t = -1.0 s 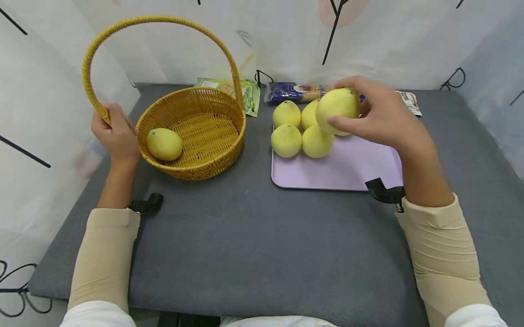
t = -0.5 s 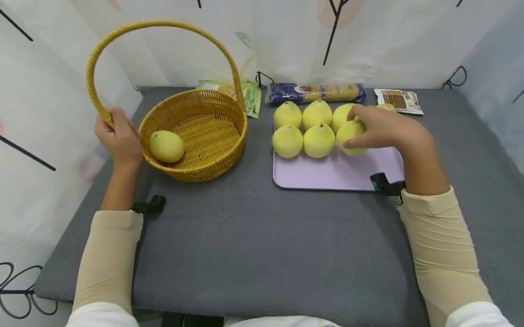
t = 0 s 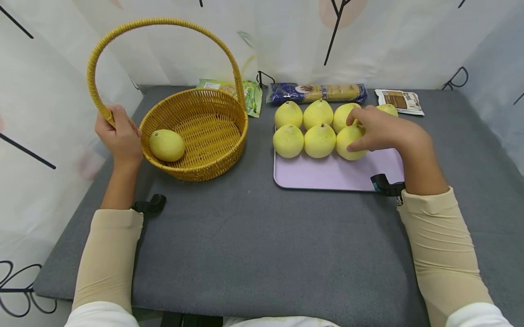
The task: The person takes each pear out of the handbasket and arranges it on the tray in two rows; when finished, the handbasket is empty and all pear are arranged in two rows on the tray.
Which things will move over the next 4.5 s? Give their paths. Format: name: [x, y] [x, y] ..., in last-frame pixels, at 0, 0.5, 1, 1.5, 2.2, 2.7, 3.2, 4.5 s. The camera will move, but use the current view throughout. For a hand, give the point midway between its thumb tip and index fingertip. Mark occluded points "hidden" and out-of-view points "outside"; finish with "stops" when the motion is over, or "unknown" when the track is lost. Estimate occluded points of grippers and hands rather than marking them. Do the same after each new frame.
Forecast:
right hand: [347, 137] [352, 137] [359, 140] [359, 139] [346, 131] [305, 121] [251, 123] [163, 145]

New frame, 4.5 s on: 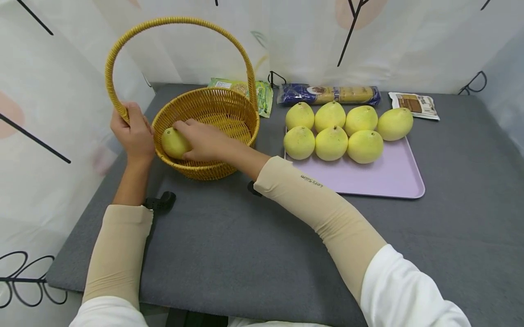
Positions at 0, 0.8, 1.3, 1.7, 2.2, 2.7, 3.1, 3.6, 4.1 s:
yellow-green pear: [175, 143] [174, 142] [180, 143] [195, 135] [236, 131] [315, 120] [383, 113] [403, 137] [403, 144]
right hand: [175, 143] [166, 142] [173, 142] [187, 134] [226, 126] [310, 115] [383, 106] [404, 128] [403, 137]

